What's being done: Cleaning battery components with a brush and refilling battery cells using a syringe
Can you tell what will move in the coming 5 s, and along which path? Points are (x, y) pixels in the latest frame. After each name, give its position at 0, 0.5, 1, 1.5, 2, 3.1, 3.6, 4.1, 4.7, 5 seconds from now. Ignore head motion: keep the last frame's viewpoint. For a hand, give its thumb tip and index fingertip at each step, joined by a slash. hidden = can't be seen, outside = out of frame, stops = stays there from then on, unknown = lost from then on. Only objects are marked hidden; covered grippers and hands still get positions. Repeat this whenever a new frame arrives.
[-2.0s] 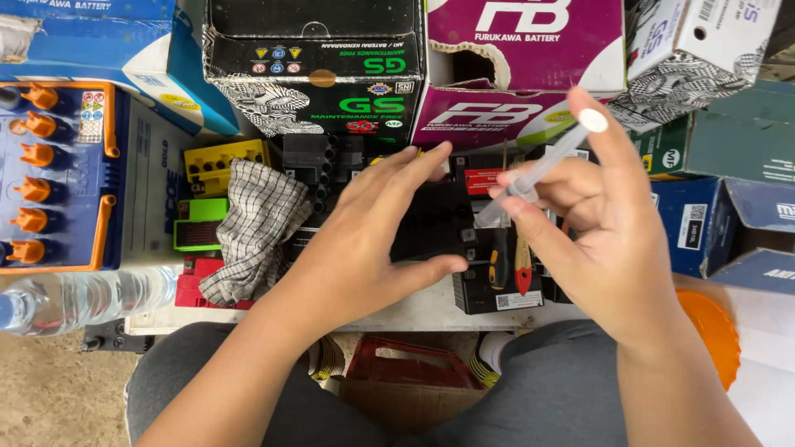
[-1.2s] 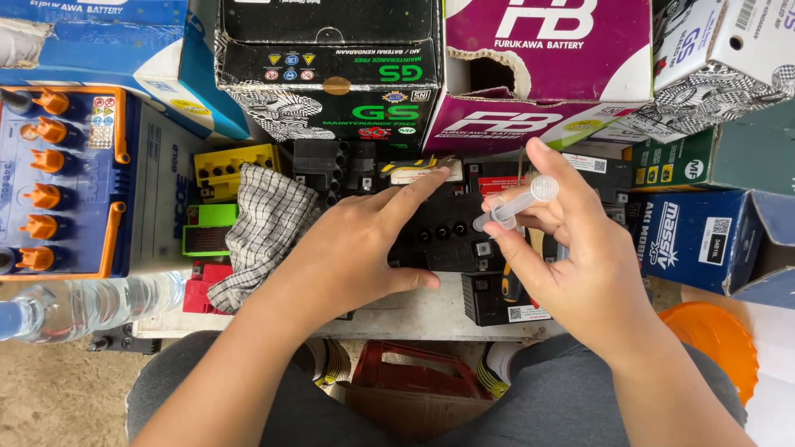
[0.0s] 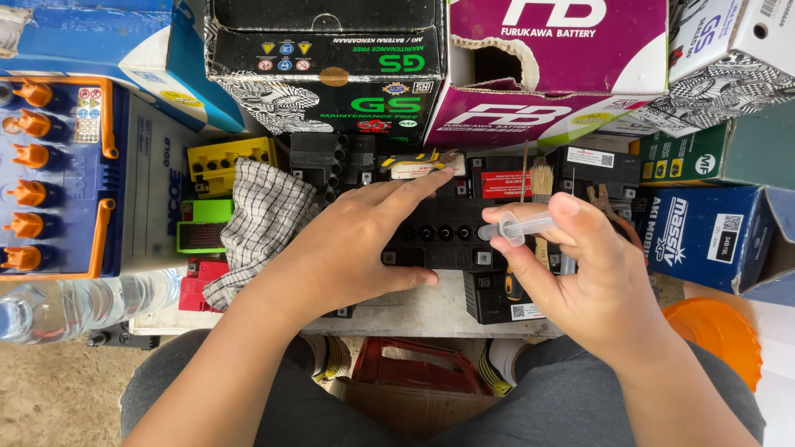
left hand: (430, 284)/(453, 171) (409, 286)/(414, 153) (404, 281)/(417, 176) stops
right hand: (507, 248)/(551, 200) (510, 245)/(559, 206) (510, 245)/(548, 204) (505, 243)/(547, 195) (501, 239)/(542, 200) (506, 235)/(544, 204) (509, 238)/(547, 199) (508, 233)/(527, 207) (503, 232)/(520, 218) (505, 232)/(520, 219)

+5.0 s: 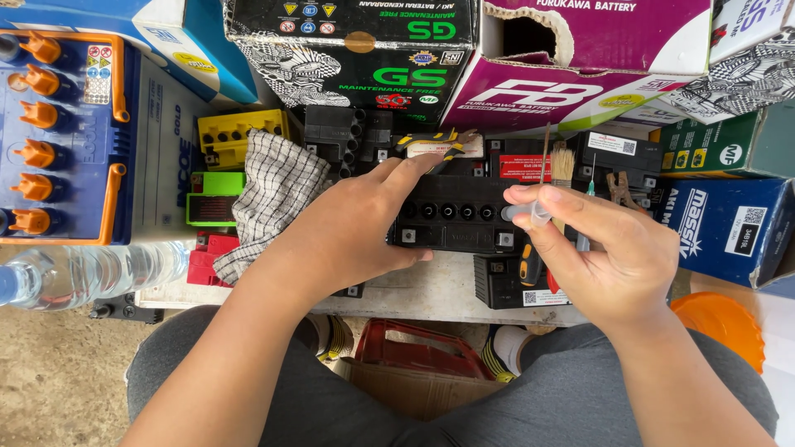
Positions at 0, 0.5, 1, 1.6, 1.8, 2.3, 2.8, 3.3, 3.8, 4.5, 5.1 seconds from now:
clear needleless syringe: (532, 211) (530, 211) (536, 210) (535, 211) (534, 213) (534, 215) (535, 209) (550, 195) (590, 214) (724, 304) (794, 446)
black battery with open cells: (456, 215) (456, 214) (455, 214) (455, 214) (455, 215) (456, 215) (457, 215) (454, 215) (451, 214) (437, 207) (437, 207)
left hand: (423, 258)/(440, 154) (423, 260)/(440, 154) (424, 258)/(441, 154) (428, 261)/(442, 157) (426, 260)/(441, 160) (426, 261)/(441, 160) (426, 260)/(438, 161) (424, 260)/(442, 158) (434, 266)/(449, 151) (536, 337)/(554, 307) outside
right hand: (532, 214)/(551, 200) (528, 208)/(538, 188) (563, 208)/(509, 186) (555, 202)/(507, 181) (556, 207)/(506, 184) (552, 205)/(504, 209) (535, 214)/(505, 200) (548, 214)/(541, 182) (589, 223)/(583, 196) (681, 339)/(735, 313) outside

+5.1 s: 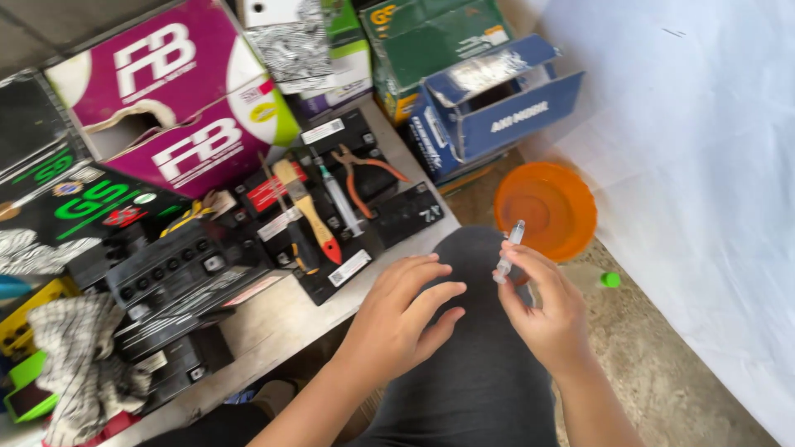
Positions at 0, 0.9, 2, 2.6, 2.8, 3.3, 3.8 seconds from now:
clear needleless syringe: (509, 251) (563, 227) (541, 217) stops
left hand: (460, 309)/(459, 289) (547, 262)/(540, 253) (533, 249)/(535, 240) (535, 242)/(536, 236) (534, 238)/(535, 235) (534, 234)/(534, 235) (528, 237)/(531, 242)
right hand: (502, 278)/(507, 252) (553, 244)/(554, 225) (535, 239)/(529, 223) (534, 236)/(531, 226) (538, 236)/(536, 235) (543, 233)/(547, 241) (540, 232)/(535, 221)

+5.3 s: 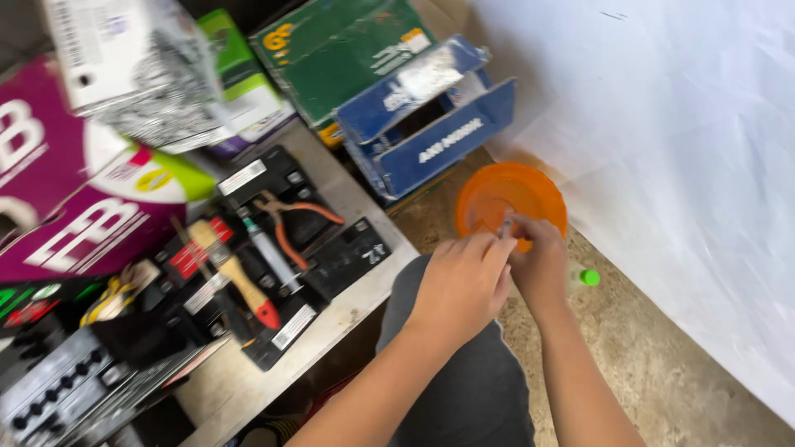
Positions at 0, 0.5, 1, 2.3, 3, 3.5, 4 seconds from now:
clear needleless syringe: (506, 232) (338, 314) outside (11, 367) (24, 352) (41, 363) (4, 381)
left hand: (504, 269)/(505, 245) outside outside (57, 426)/outside stops
right hand: (502, 238)/(508, 220) (318, 329)/(312, 299) outside (29, 392)/outside (38, 380)/outside (47, 384)/(17, 370) (74, 383)/outside

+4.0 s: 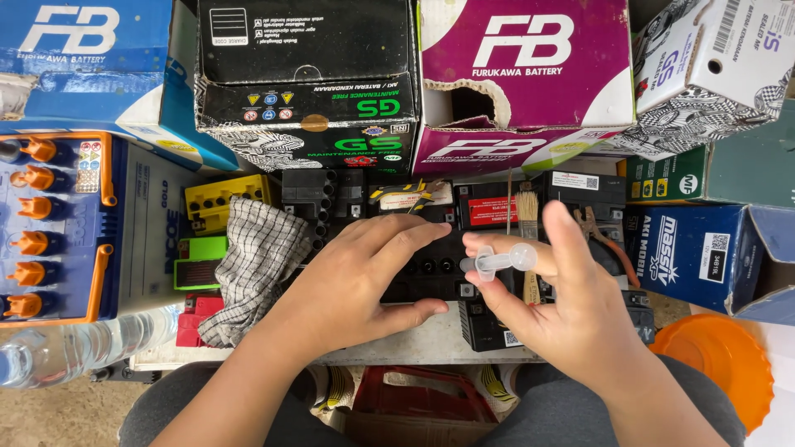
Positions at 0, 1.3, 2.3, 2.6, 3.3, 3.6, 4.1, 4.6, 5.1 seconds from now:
right hand: (482, 286)/(557, 205) (480, 283)/(516, 247) (483, 288)/(520, 247) (483, 288)/(518, 246) (480, 286)/(515, 248) (480, 286)/(510, 243) (480, 281)/(524, 230) (478, 280)/(501, 243) (477, 284)/(506, 241)

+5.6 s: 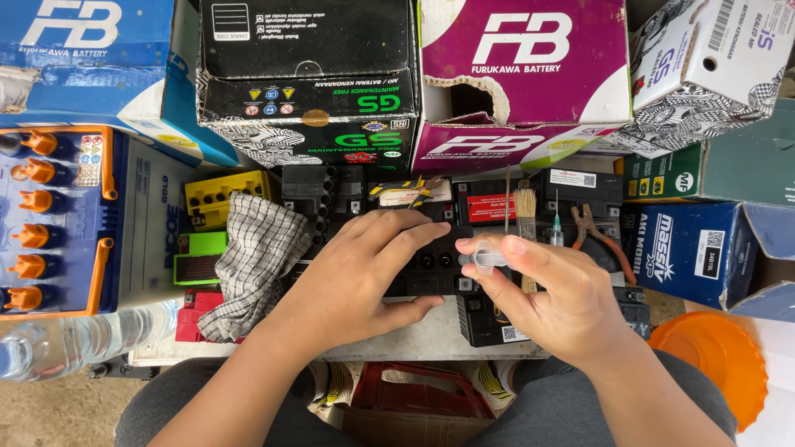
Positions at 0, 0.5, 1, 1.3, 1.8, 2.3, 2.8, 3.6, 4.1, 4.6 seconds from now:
right hand: (477, 277)/(505, 234) (475, 270)/(498, 234) (478, 269)/(501, 236) (478, 266)/(504, 236) (474, 265)/(493, 242) (476, 265)/(491, 243) (478, 266)/(488, 248) (478, 264)/(485, 247) (469, 262)/(467, 243) (468, 262)/(471, 241)

